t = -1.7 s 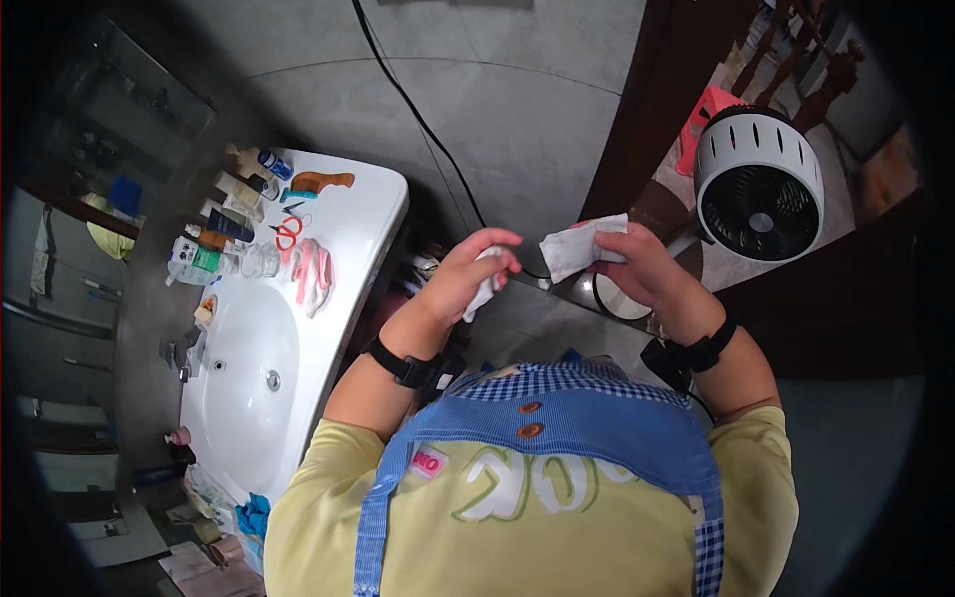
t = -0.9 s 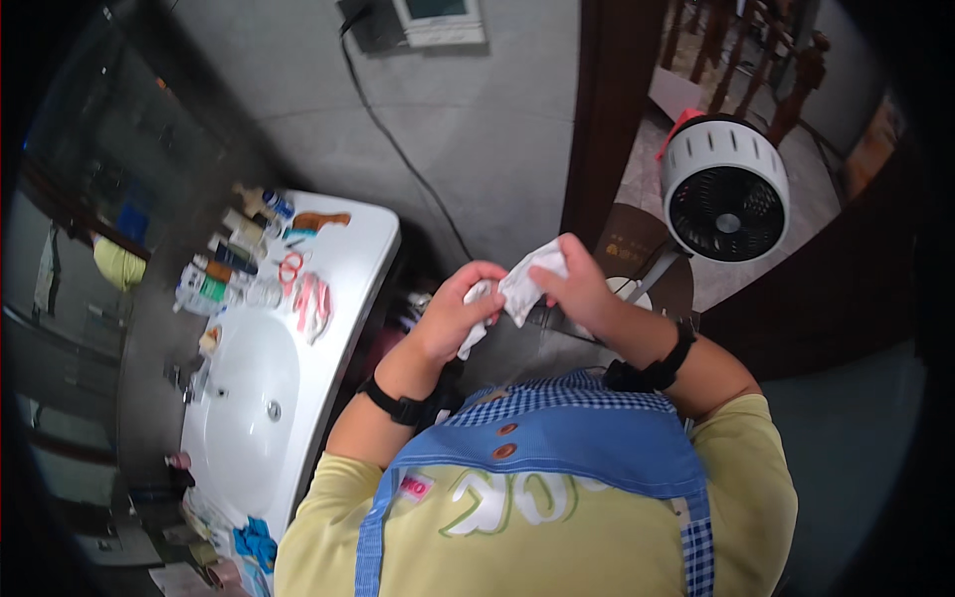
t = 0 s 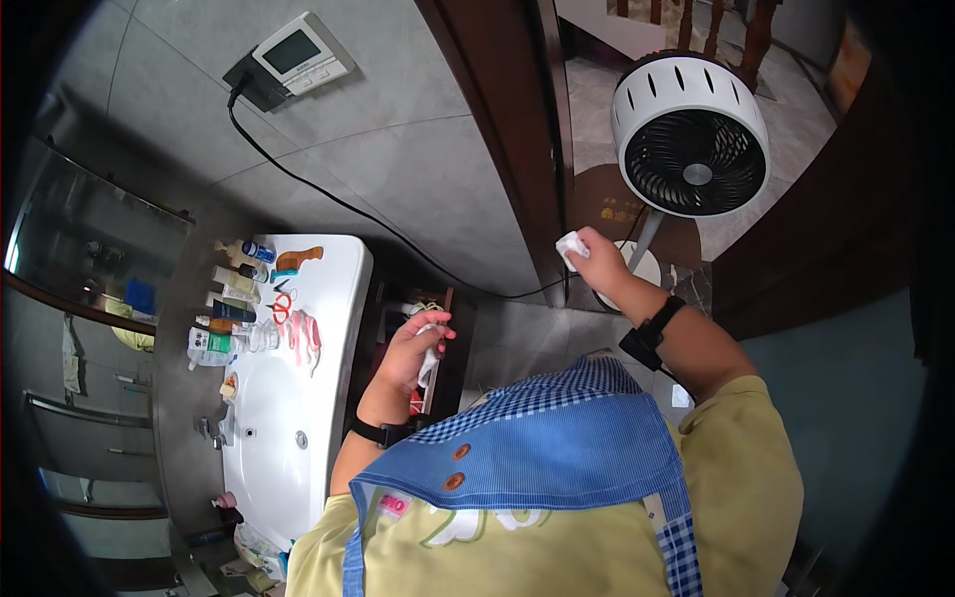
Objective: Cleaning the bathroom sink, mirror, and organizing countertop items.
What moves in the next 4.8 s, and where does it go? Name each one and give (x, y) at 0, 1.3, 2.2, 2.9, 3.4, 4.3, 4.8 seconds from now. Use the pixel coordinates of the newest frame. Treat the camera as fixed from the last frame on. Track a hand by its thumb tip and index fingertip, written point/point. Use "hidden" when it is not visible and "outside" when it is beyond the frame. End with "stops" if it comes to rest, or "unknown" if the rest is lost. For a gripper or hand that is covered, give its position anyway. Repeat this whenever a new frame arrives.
white wipe: (571, 248) (544, 252) outside (329, 373) (326, 448) (259, 441) (256, 434)
white wipe: (428, 358) (390, 401) (367, 369) (335, 429) (342, 487) (264, 447) (261, 440)
left hand: (443, 330)/(449, 316) (388, 379)/(393, 366) (366, 342)/(372, 333) (321, 399)/(324, 377) (319, 459)/(310, 431) (248, 439)/(252, 426) (241, 438)/(247, 423)
right hand: (567, 254)/(574, 245) (549, 242)/(547, 241) outside (328, 367)/(318, 358) (325, 448)/(316, 431) (250, 431)/(246, 421) (224, 418)/(214, 415)

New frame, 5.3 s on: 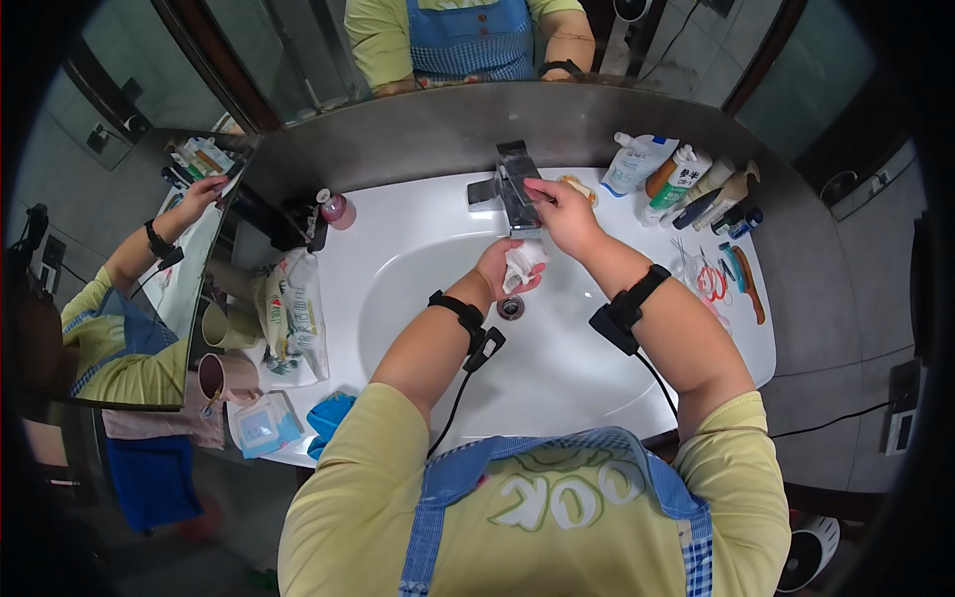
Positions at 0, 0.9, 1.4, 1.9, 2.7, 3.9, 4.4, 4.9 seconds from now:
white wipe: (524, 263) (509, 276) (519, 265) (524, 277) (518, 287) (496, 304) (484, 296) hidden
white wipe: (518, 273) (506, 282) (516, 272) (520, 284) (515, 289) (494, 306) (482, 299) hidden
left hand: (519, 239)/(535, 246) (514, 250)/(518, 254) (518, 238)/(530, 247) (528, 244)/(547, 249) (529, 270)/(524, 250) (510, 259)/(504, 283) (501, 261)/(492, 277) (486, 289)/(489, 264)
right hand: (538, 202)/(526, 182) (540, 191)/(526, 174) (537, 197)/(523, 178) (549, 248)/(554, 215) (559, 310)/(561, 309) (575, 415)/(579, 405) (597, 446)/(599, 443) (604, 507)/(609, 505)

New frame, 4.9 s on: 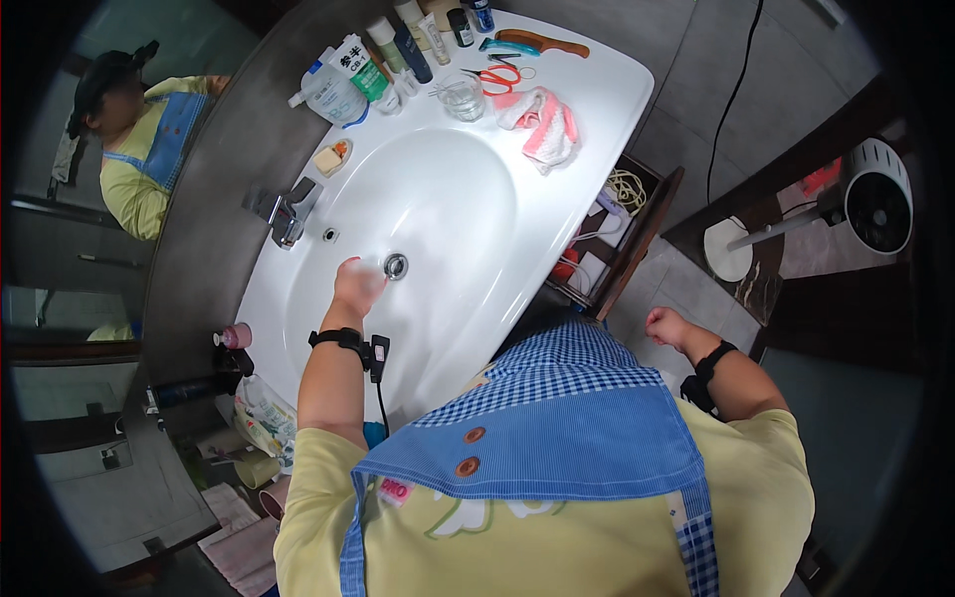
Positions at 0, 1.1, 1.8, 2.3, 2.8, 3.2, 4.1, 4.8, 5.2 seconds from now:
white wipe: hidden hidden hidden hidden hidden (381, 278) (504, 141) (552, 194) (510, 186)
white wipe: hidden hidden hidden hidden hidden (380, 282) (503, 141) (550, 197) (510, 188)
dark wooden drawer: (637, 243) (622, 224) (593, 220) hidden hidden hidden (601, 203) stops
left hand: (370, 275)/(358, 257) (348, 261)/(348, 285) (353, 270)/(352, 285) (358, 264)/(357, 278) (366, 260)/(362, 276) (381, 268)/(372, 252) (509, 153)/(497, 138) (545, 206)/(552, 194) (514, 198)/(510, 182)
right hand: (643, 332)/(645, 327) (598, 282)/(596, 279) (589, 281)/(586, 272) (625, 292)/(625, 286) (623, 298)/(621, 291) (650, 230)/(645, 230) (680, 257)/(676, 255) unknown

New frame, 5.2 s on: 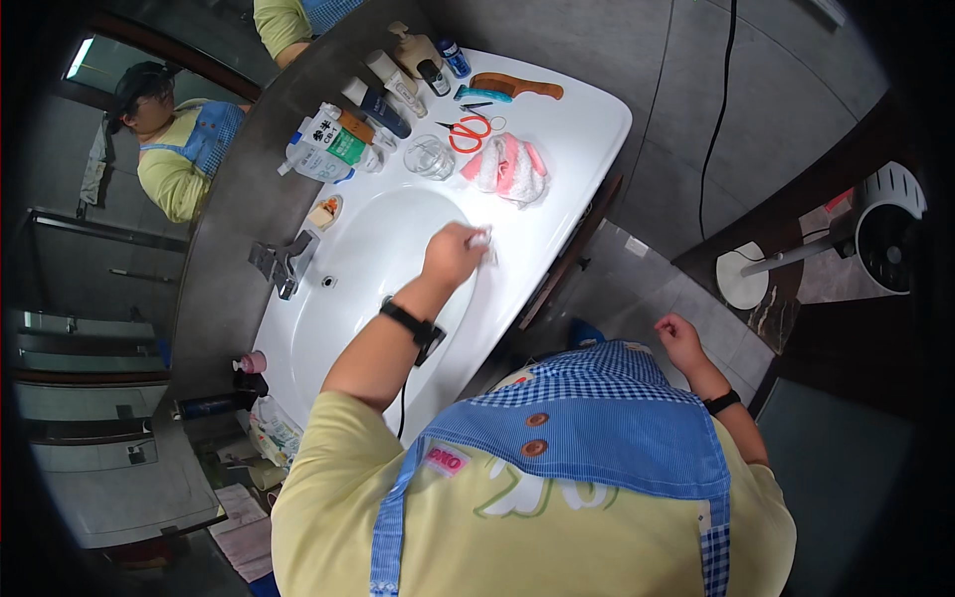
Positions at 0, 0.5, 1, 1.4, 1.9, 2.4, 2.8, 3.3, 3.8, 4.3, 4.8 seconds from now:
white wipe: (482, 239) (426, 355) (457, 263) (460, 284) (449, 291) (454, 307) (527, 240) (521, 268) (509, 257) (555, 213) (472, 330)
white wipe: (482, 240) (425, 357) (448, 266) (455, 289) (442, 296) (441, 315) (435, 319) (435, 339) (467, 353) (431, 383) (401, 457)
left hand: (484, 250)/(482, 234) (428, 357)/(430, 340) (449, 261)/(444, 234) (451, 285)/(456, 273) (445, 311)/(446, 288) (443, 329)/(446, 323) (443, 329)/(440, 321) (430, 354)/(436, 332) (467, 375)/(464, 350) (436, 401)/(428, 381) (416, 471)/(401, 456)

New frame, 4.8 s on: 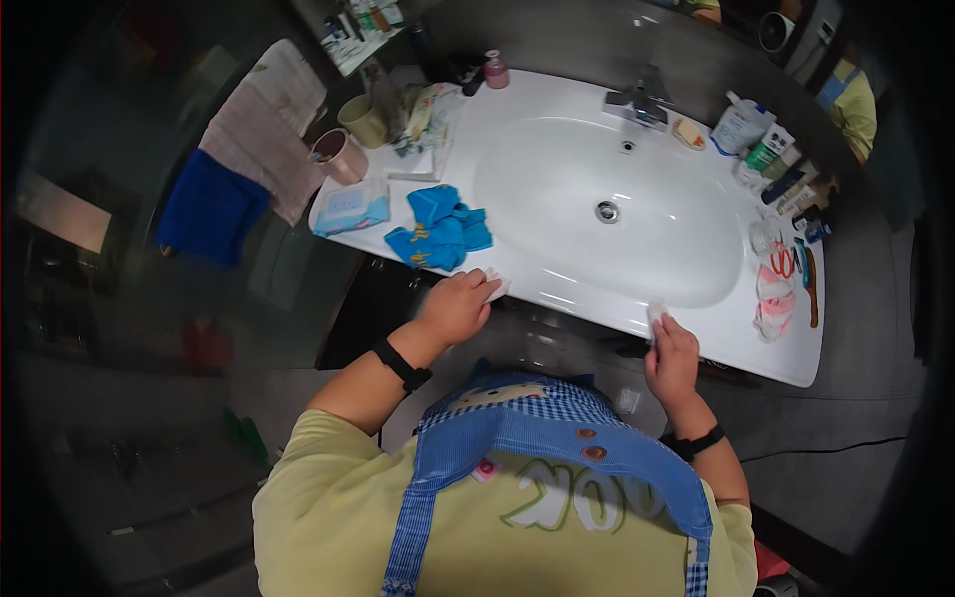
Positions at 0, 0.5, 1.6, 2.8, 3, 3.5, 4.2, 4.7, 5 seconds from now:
white wipe: (657, 315) (528, 278) (455, 276) hidden hidden hidden hidden hidden hidden
white wipe: (495, 284) (401, 299) (392, 284) (357, 300) (346, 302) (390, 282) (476, 254) (462, 253) (460, 254)
blue cloth with yellow print: (439, 228) (439, 228) (439, 228) (435, 228) (442, 234) (673, 301) (661, 311) (761, 351) (789, 353)
left hand: (483, 306)/(498, 283) (393, 312)/(402, 293) (384, 284)/(401, 267) (350, 299)/(365, 279) (339, 299)/(354, 281) (382, 277)/(400, 264) (470, 246)/(485, 235) (457, 245)/(470, 236) (455, 248)/(466, 237)
right hand: (660, 351)/(661, 324) (539, 308)/(531, 285) (462, 275)/(460, 271) (445, 262)/(438, 211) (456, 265)/(444, 229) (662, 330)/(683, 300) (646, 349)/(665, 310) (744, 380)/(767, 357) (778, 375)/(797, 353)

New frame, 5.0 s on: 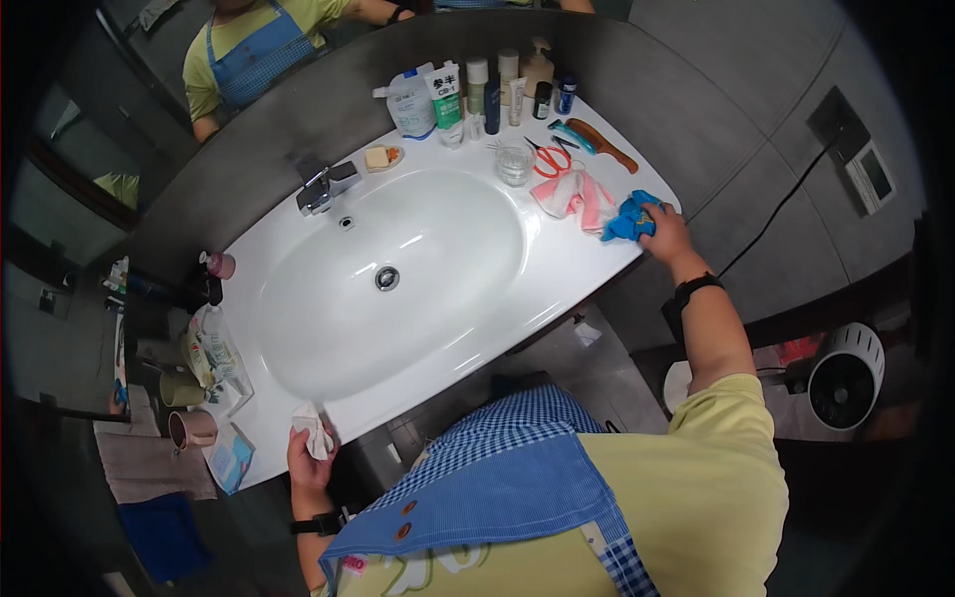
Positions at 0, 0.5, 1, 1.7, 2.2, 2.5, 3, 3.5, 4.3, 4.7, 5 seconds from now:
dark wooden drawer: (544, 331) (544, 331) (544, 331) (544, 331) (544, 331) (544, 331) (544, 331) (544, 331) (577, 302) (584, 317) (599, 351)
pink and white striped cloth: (576, 199) (576, 199) (561, 197) (538, 283) (545, 210) (529, 199) (562, 275) (565, 220) (576, 220) stops
right hand: (644, 238)/(643, 204) (651, 234)/(634, 203) (578, 202)/(567, 175) (568, 286)/(544, 284) (561, 225)/(547, 214) (544, 210)/(531, 200) (590, 279)/(570, 279) (586, 236)/(571, 228) (570, 342)/(557, 313) (572, 351)/(564, 325) (590, 378)/(588, 362)

